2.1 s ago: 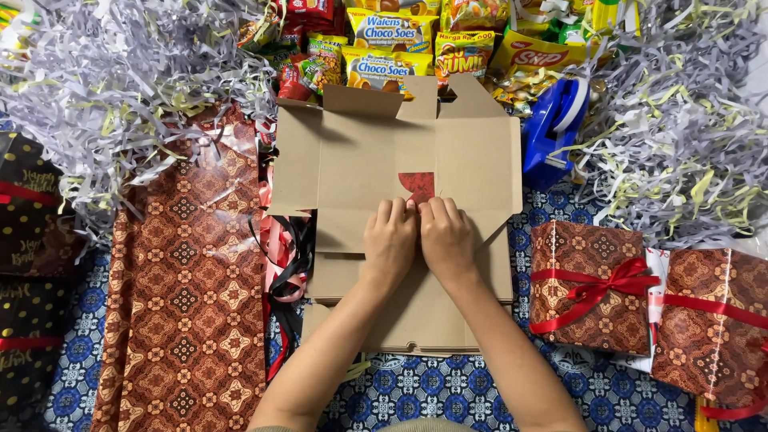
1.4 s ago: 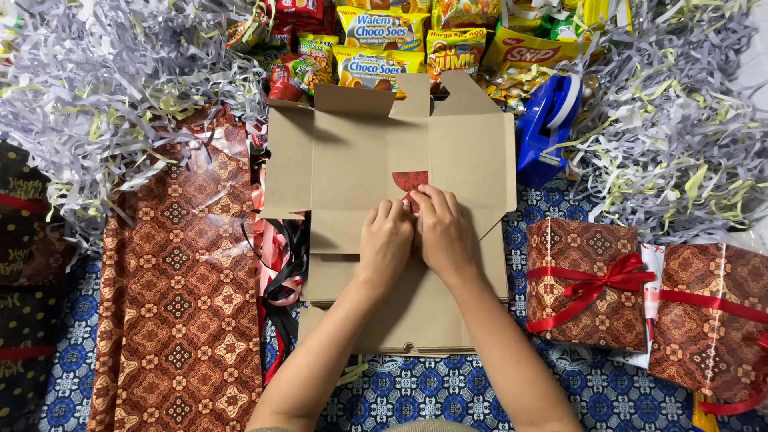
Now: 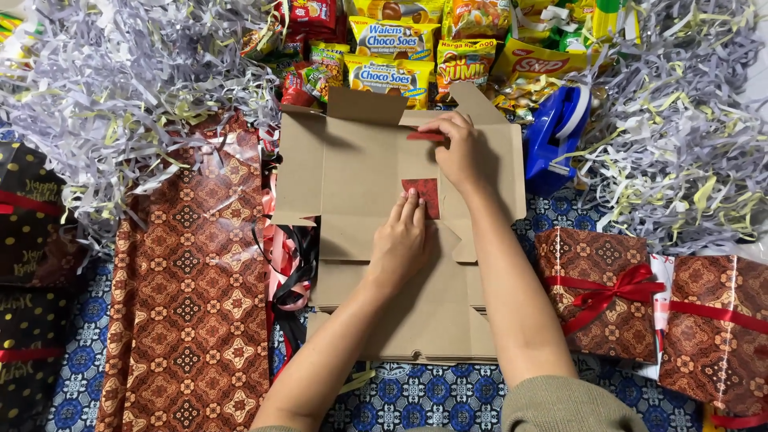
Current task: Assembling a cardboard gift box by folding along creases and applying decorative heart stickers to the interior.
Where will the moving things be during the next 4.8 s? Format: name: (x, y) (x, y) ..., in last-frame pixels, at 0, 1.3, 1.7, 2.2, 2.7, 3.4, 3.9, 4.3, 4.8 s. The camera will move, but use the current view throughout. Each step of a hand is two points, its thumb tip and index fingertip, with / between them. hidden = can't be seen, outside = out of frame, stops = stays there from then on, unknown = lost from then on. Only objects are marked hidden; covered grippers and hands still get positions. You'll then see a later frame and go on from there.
brown cardboard box blank with red-backed flaps: (398, 170) (398, 171) (398, 171) (398, 169) (399, 169) (400, 172) (400, 168) (398, 172) (415, 157)
left hand: (432, 230)/(421, 202) (429, 229)/(420, 203) (419, 220)/(421, 203) (416, 220)/(418, 201) (416, 221)/(418, 202) (419, 219)/(419, 199) (413, 220)/(411, 202) (401, 214)/(404, 207) (359, 182)/(359, 164)
right hand: (440, 143)/(423, 127) (422, 151)/(409, 134) (428, 152)/(418, 139) (422, 152)/(410, 132) (419, 149)/(404, 135) (438, 154)/(433, 131) (447, 143)/(441, 132) (442, 147)/(462, 136) (474, 159)/(491, 154)

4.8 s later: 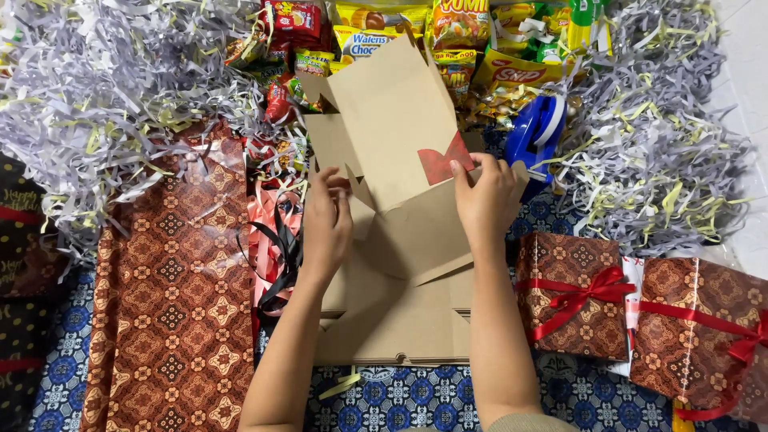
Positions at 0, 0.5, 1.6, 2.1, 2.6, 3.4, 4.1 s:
left hand: (341, 191)/(341, 173) (367, 212)/(346, 184) (362, 205)/(364, 196) (389, 270)/(387, 265) (386, 255)/(383, 254) (403, 268)/(401, 257) (417, 278)/(400, 258)
right hand: (453, 167)/(469, 163) (447, 178)/(461, 175) (405, 282)/(405, 270) (408, 259)/(410, 255) (409, 258)/(412, 257) (423, 259)/(417, 258) (430, 252)/(427, 259)

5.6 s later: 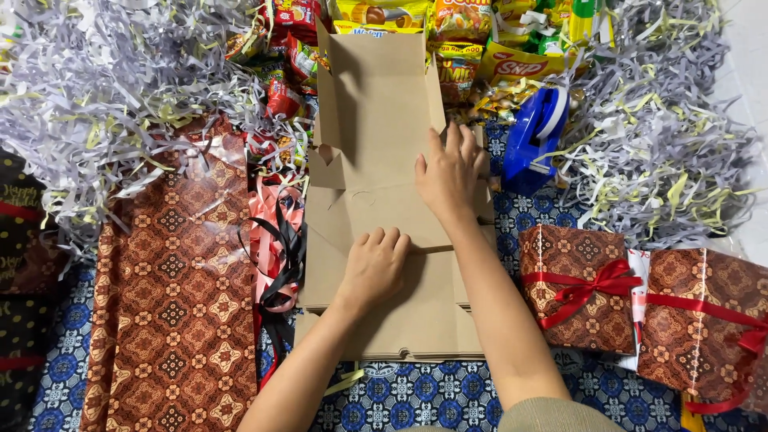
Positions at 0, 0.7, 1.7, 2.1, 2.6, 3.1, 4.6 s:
brown cardboard box blank with red-backed flaps: (386, 154) (397, 127) stops
left hand: (396, 260)/(400, 250) (390, 230)/(390, 230) (396, 247)/(397, 226) (400, 248)/(395, 226) (399, 253)/(402, 229) (399, 247)/(392, 225) (411, 249)/(398, 223)
right hand: (421, 160)/(430, 134) (441, 144)/(456, 103) (419, 240)/(407, 227) (422, 237)/(409, 230) (419, 238)/(407, 232) (417, 239)/(407, 229) (424, 237)/(414, 230)

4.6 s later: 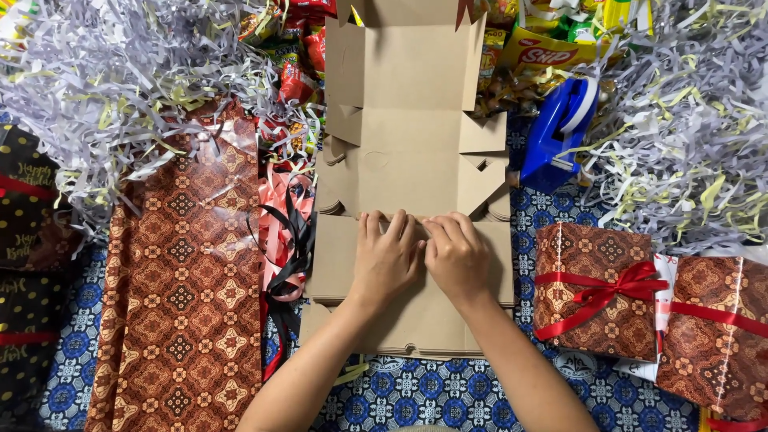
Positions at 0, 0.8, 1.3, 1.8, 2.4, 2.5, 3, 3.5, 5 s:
left hand: (421, 245)/(410, 217) (421, 241)/(419, 222) (420, 244)/(415, 227) (420, 244)/(415, 216) (409, 237)/(415, 241) (407, 237)/(416, 240) (422, 244)/(421, 238) (434, 236)/(446, 217) (439, 246)/(448, 222)
right hand: (436, 233)/(426, 225) (437, 236)/(425, 225) (446, 233)/(435, 225) (446, 236)/(431, 227) (475, 227)/(518, 191) (468, 230)/(506, 191) (440, 229)/(435, 208) (459, 230)/(451, 212) (461, 227)/(453, 209)

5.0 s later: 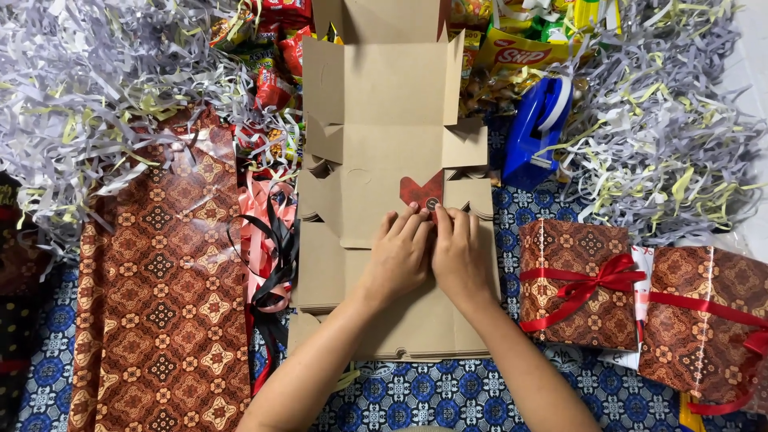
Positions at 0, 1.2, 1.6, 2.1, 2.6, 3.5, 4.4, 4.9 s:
left hand: (424, 248)/(432, 224) (417, 250)/(429, 221) (407, 245)/(427, 220) (329, 206)/(294, 178) (368, 210)/(358, 177) (369, 212)/(353, 184) (358, 211)/(347, 200) (354, 215)/(350, 211)
right hand: (445, 228)/(437, 211) (438, 205)/(437, 205) (441, 211)/(434, 193) (443, 216)/(437, 201) stops

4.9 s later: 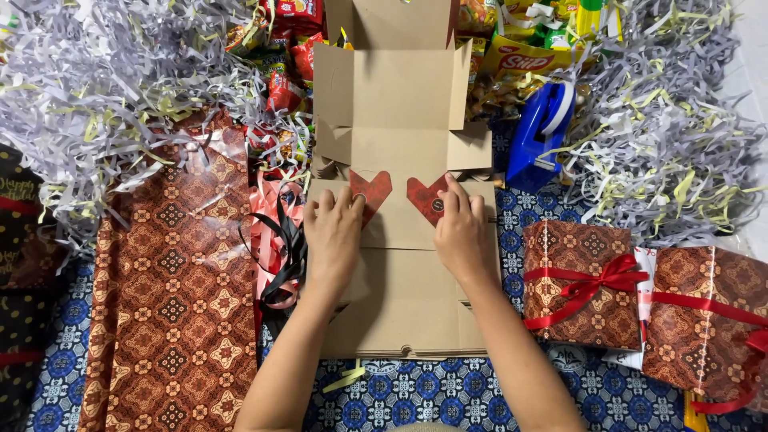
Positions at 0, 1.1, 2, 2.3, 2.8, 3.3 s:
left hand: (361, 215)/(357, 211) (357, 234)/(353, 202) (357, 234)/(353, 198) (356, 236)/(354, 199) (352, 206)/(340, 169) (378, 252)/(377, 222)
right hand: (451, 215)/(441, 200) (449, 212)/(440, 205) (425, 220)/(438, 205) (423, 216)/(438, 202) (470, 208)/(480, 178) (422, 236)/(423, 217)

